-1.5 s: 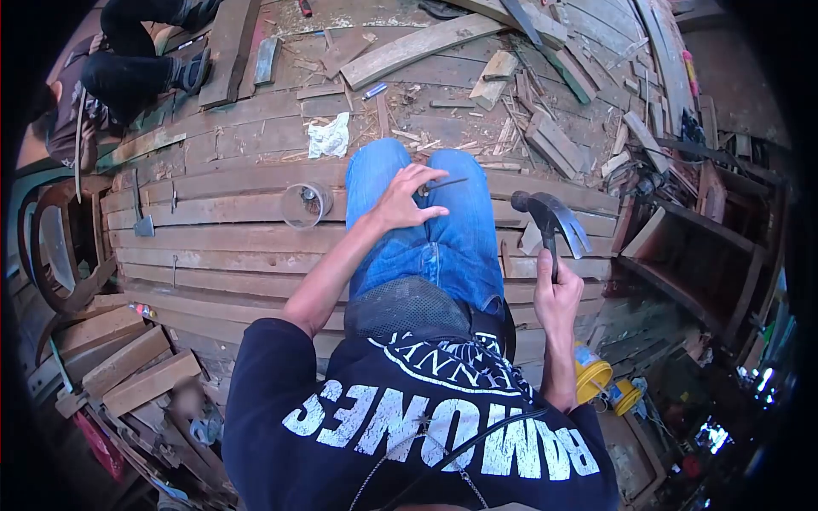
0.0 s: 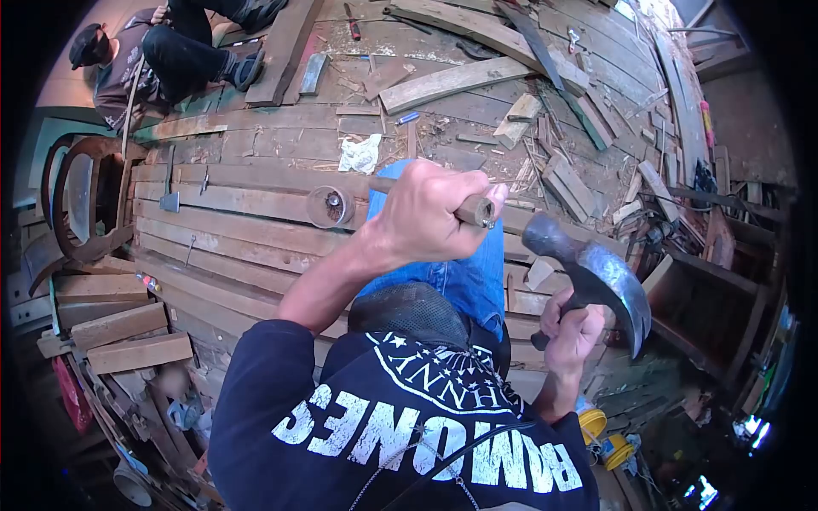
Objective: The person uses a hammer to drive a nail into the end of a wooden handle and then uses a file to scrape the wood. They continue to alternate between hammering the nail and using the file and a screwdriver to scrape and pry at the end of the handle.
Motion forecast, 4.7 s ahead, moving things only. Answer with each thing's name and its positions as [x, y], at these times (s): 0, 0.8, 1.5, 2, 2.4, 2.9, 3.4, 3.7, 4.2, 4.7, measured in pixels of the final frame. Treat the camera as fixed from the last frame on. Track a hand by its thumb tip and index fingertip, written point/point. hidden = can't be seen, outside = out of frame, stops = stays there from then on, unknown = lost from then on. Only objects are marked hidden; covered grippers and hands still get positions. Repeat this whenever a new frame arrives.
claw hammer with black handle: [582, 287] [503, 239] [480, 224] [486, 216] [471, 222] [487, 214] [471, 224] [470, 222] [489, 226] [471, 221]
left hand: [503, 191]/[462, 212] [467, 205]/[453, 210] [443, 217]/[440, 212] [446, 216]/[437, 210] stops
right hand: [576, 312]/[550, 314] [500, 255]/[507, 276] [479, 237]/[489, 254] [475, 233]/[484, 249] [467, 236]/[479, 251] [477, 234]/[485, 250] [468, 239]/[479, 254] [468, 238]/[478, 252] [483, 238]/[489, 248] [476, 237]/[481, 245]

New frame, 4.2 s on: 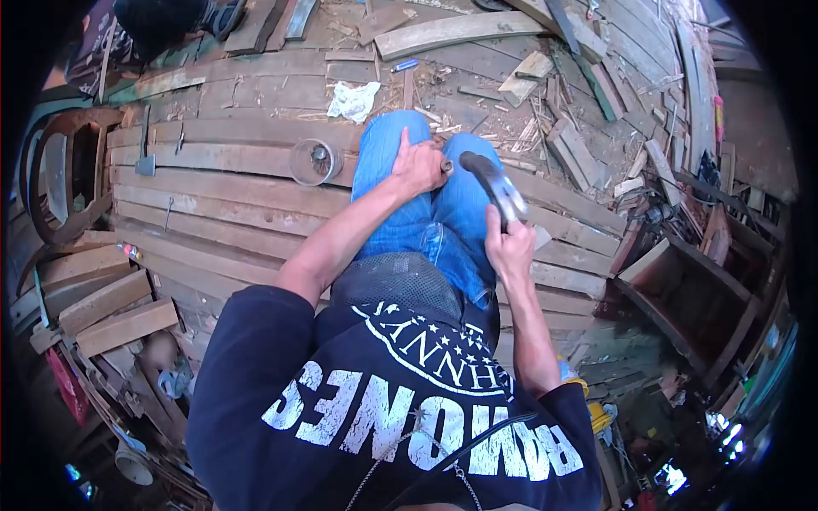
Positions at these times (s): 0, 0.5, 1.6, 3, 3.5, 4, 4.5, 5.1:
claw hammer with black handle: [497, 195] [476, 188] [498, 179] [566, 212] [531, 231] [512, 235] [510, 223] [510, 223]
brown wooden handle: [446, 166] hidden [445, 167] [442, 143] [501, 169] [515, 248] [453, 241] [384, 245]
left hand: [445, 173]/[439, 169] [449, 172]/[440, 167] [445, 173]/[441, 169] [495, 141]/[483, 108] [545, 226]/[521, 198] [567, 266]/[540, 236] [479, 241]/[464, 223] [356, 229]/[354, 238]
right hand: [490, 209]/[494, 219] [483, 208]/[486, 215] [494, 198]/[498, 222] [553, 221]/[545, 249] [524, 234]/[526, 247] [503, 246]/[512, 253] [512, 156]/[519, 159] [484, 147]/[488, 139]

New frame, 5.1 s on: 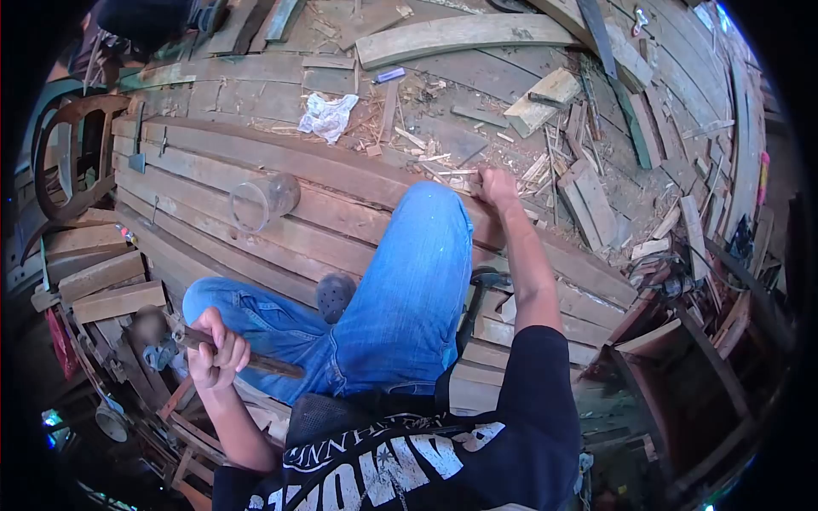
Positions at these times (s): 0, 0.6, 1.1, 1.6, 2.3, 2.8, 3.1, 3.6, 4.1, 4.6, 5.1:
brown wooden handle: [240, 356] [243, 323] [270, 312] [238, 338] [226, 328] [222, 340] [226, 345] [236, 324] [239, 351] [263, 422] [267, 445]
thin dark metal file: hidden hidden [470, 247] [418, 284] [406, 304] [423, 317] [433, 326] [410, 312] [389, 308] [398, 304] [387, 298]
left hand: [199, 347]/[216, 341] [219, 308]/[237, 317] [299, 307]/[286, 324] [268, 347]/[252, 349] [255, 340]/[255, 344] [256, 367]/[252, 362] [263, 377]/[260, 371] [277, 352]/[276, 341] [281, 374]/[269, 361] [284, 465]/[288, 407] [277, 473]/[303, 446]
right hand: [473, 185]/[481, 175] [465, 152]/[475, 157] [336, 348]/[337, 333] [258, 410]/[243, 402] [295, 414]/[278, 402] [289, 442]/[281, 443] [298, 447]/[294, 452] [292, 435]/[300, 441] [282, 445]/[297, 453] [283, 481]/[296, 484] [281, 495]/[294, 502]

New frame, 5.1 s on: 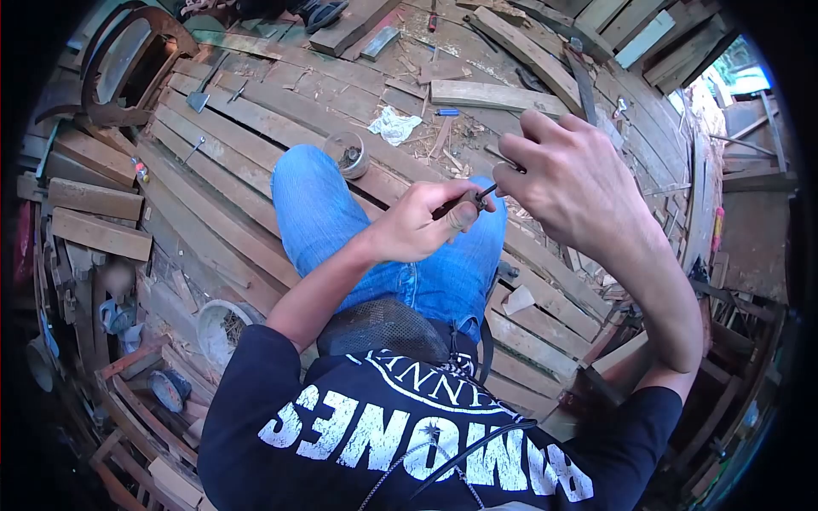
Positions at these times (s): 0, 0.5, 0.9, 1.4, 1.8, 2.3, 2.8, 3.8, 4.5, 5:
claw hammer with black handle: [504, 277] [504, 277] [504, 277] [504, 277] [504, 277] [504, 281] [503, 287] [537, 293] [542, 302] [512, 202]
brown wooden handle: [458, 207] [452, 207] [457, 216] [468, 219] [446, 210] [437, 202] [433, 197] [458, 161] [476, 170] [478, 175]
thin dark metal file: [498, 184] [499, 191] [500, 194] [487, 193] [460, 151] [424, 149] [402, 146] [430, 132] [458, 146] [470, 151]
left hand: [482, 211]/[490, 209] [483, 220]/[485, 187] [485, 223]/[486, 184] [480, 202]/[492, 204] [450, 182]/[460, 185] [432, 177]/[440, 182] [418, 169]/[428, 178] [449, 146]/[451, 149] [467, 156]/[467, 161] [473, 154]/[473, 162]
right hand: [522, 182]/[535, 182] [523, 190]/[536, 192] [525, 190]/[535, 188] [495, 190]/[499, 176] [535, 170]/[547, 160] [479, 301]/[487, 303] [494, 294]/[495, 297] [530, 304]/[530, 316] [539, 313]/[532, 325] [510, 207]/[512, 221]

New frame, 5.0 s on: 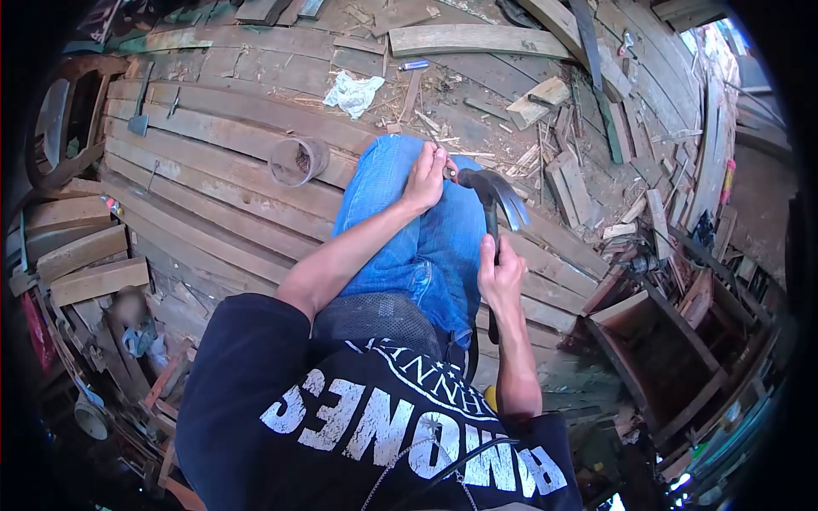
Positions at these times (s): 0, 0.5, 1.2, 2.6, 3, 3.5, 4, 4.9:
claw hammer with black handle: [491, 215] [490, 205] [505, 195] [497, 209] [502, 206] [495, 208] [493, 201] [524, 196]
thin dark metal file: [438, 144] [429, 133] [427, 132] [448, 156] [454, 166] [447, 158] [448, 158] [450, 173]
left hand: [443, 149]/[444, 157] [440, 148]/[444, 159] [440, 147]/[442, 158] [444, 168]/[449, 163] [440, 167]/[449, 165] [440, 170]/[446, 162] [431, 167]/[443, 161] [435, 179]/[444, 172]
right hand: [485, 236]/[489, 246] [482, 231]/[491, 231] [492, 222]/[500, 219] [489, 230]/[495, 245] [491, 231]/[497, 248] [489, 230]/[495, 253] [493, 224]/[498, 238] [521, 232]/[517, 252]

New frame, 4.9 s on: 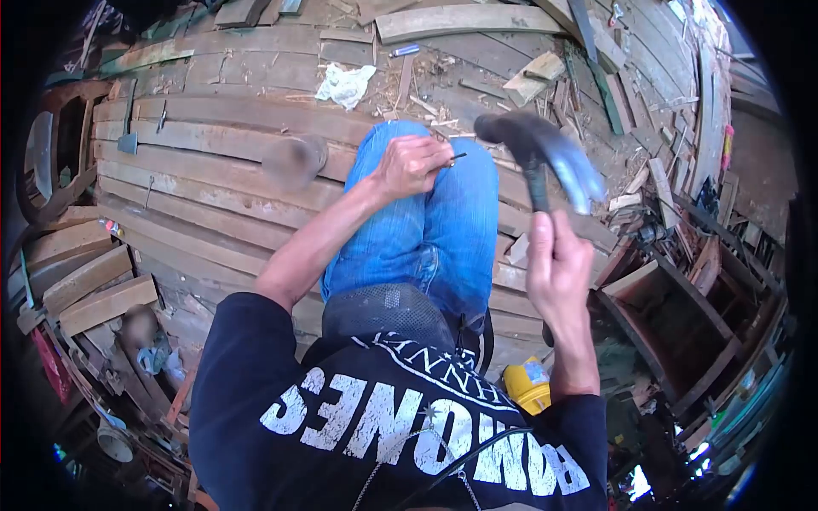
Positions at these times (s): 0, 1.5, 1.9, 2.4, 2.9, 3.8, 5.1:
claw hammer with black handle: [536, 176] [526, 231] [532, 233] [534, 233] [527, 205] [557, 187] [562, 203]
brown wooden handle: [447, 165] [453, 166] [455, 157] [460, 157] [465, 171] stops
thin dark metal file: [456, 157] [445, 156] [457, 151] [458, 153] [472, 165] stops
left hand: [442, 165]/[450, 157] [451, 167]/[450, 161] [472, 161]/[471, 148] [496, 160]/[450, 161] [487, 158]/[467, 173] [490, 153]/[476, 166] [488, 155]/[465, 165]
right hand: [540, 215]/[536, 235] [529, 260]/[527, 269] [533, 259]/[531, 271] [532, 259]/[532, 275] [523, 234]/[524, 252] [552, 206]/[546, 201] [561, 225]/[553, 241]

